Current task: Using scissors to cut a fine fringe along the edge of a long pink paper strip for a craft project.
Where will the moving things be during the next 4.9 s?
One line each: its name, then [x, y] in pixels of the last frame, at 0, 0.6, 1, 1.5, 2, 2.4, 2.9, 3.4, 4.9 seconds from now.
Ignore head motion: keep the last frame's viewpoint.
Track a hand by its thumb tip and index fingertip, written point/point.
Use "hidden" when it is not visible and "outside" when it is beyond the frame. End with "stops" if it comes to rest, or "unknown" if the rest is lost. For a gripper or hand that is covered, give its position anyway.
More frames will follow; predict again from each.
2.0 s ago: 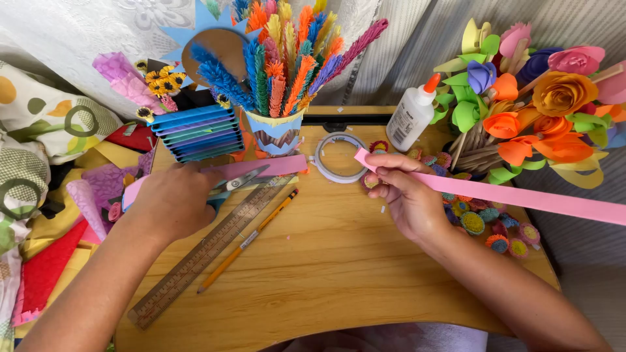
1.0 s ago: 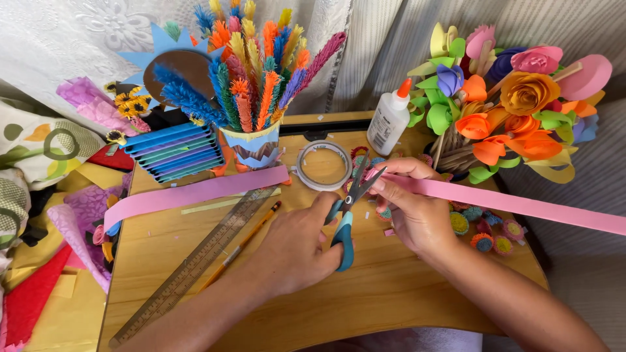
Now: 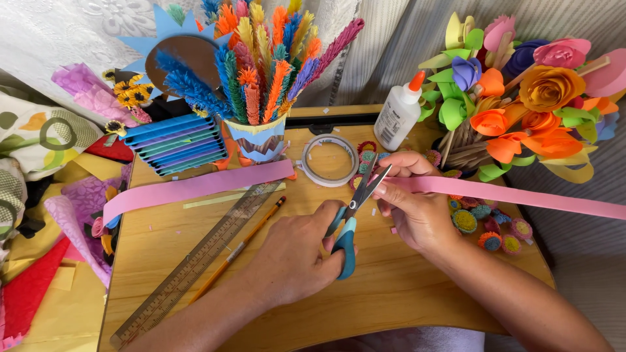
long pink paper strip: [501, 193] [495, 194] [497, 195] [491, 196] [490, 198] [486, 197] [489, 200] [492, 202] [483, 204]
left hand: [342, 251]/[339, 229] [338, 255]/[336, 238] [336, 255]/[337, 240] [336, 257]/[333, 240] stops
right hand: [377, 186]/[385, 167] [375, 188]/[384, 162] [376, 187]/[384, 162] [377, 189]/[387, 160] [377, 186]/[386, 160] [376, 188]/[387, 160] stops

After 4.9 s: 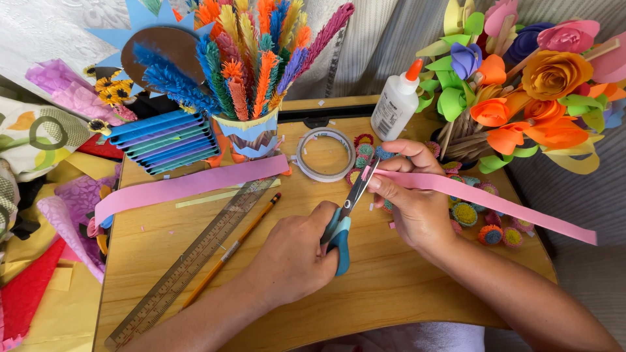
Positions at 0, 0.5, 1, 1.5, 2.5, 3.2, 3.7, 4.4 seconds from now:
long pink paper strip: [483, 198] [481, 198] [480, 198] [482, 200] [484, 201] [461, 194] [468, 195] [486, 206]
right hand: [373, 180]/[385, 149] [372, 180]/[386, 148] [372, 181]/[386, 148] [372, 181]/[386, 148] [371, 182]/[379, 175] stops

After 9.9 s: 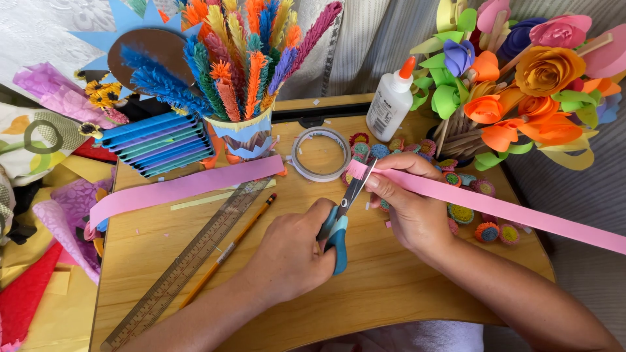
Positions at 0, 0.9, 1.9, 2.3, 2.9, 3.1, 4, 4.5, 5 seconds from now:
teal-handled scissors: [343, 205] [345, 206] [347, 208] [346, 208] [346, 207] [345, 208] [345, 205] [343, 206] [334, 188]
long pink paper strip: [489, 205] [490, 207] [488, 210] [488, 206] [490, 211] [489, 210] [488, 213] [488, 214] [494, 185]
left hand: [327, 250]/[325, 233] [326, 251]/[326, 235] [326, 254]/[329, 238] [331, 256]/[327, 240] [327, 252]/[328, 236] [330, 253]/[330, 236] [329, 249]/[328, 232] [326, 251]/[325, 234] [321, 238]/[322, 213]
right hand: [371, 180]/[378, 170] [370, 181]/[378, 171] [373, 182]/[380, 171] [372, 183]/[380, 172] [372, 182]/[380, 172] [372, 184]/[380, 174] [371, 182]/[379, 174] [368, 184]/[375, 174] [358, 164]/[366, 151]

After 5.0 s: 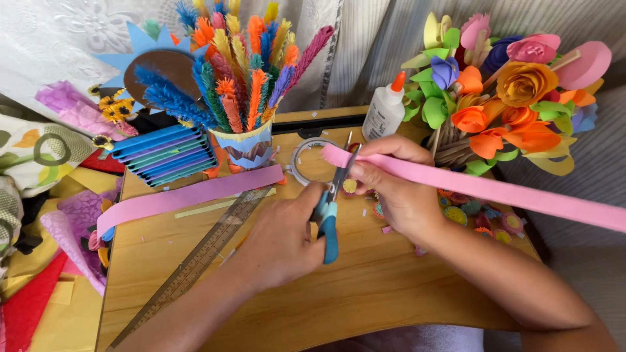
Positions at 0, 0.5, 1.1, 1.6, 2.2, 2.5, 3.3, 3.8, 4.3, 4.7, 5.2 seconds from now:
teal-handled scissors: [332, 193] [344, 159] [341, 168] [339, 168] [338, 168] [337, 168] [338, 167] [338, 167] stops
long pink paper strip: [479, 187] [486, 149] [479, 139] [470, 142] [468, 141] [466, 142] stops
left hand: [320, 240]/[321, 216] [337, 205]/[338, 175] [330, 216]/[334, 168] [331, 212]/[331, 191] [331, 212]/[323, 198] [331, 211]/[323, 199] [325, 211]/[322, 195] [324, 212]/[319, 197] [326, 215]/[321, 200] [328, 217]/[324, 201] [329, 216]/[327, 202]
right hand: [353, 170]/[361, 157] [366, 138]/[376, 126] [367, 138]/[370, 124] [360, 141]/[361, 130] [359, 141]/[362, 131] [358, 141]/[362, 129] [360, 138]/[361, 127] [360, 138]/[363, 125] stops

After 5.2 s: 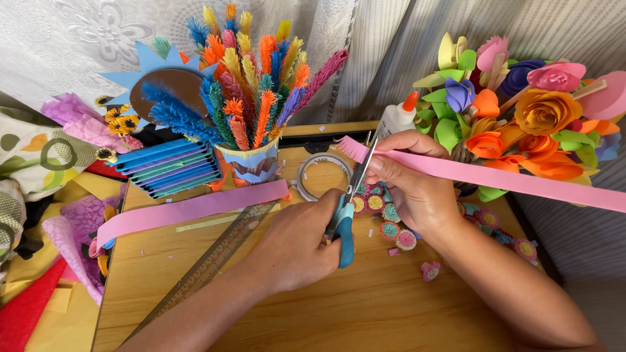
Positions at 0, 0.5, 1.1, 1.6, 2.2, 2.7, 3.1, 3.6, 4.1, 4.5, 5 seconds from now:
long pink paper strip: [483, 176] [484, 179] [484, 177] [482, 179] [481, 182] [480, 182] [480, 182] [480, 184] [478, 187] stops

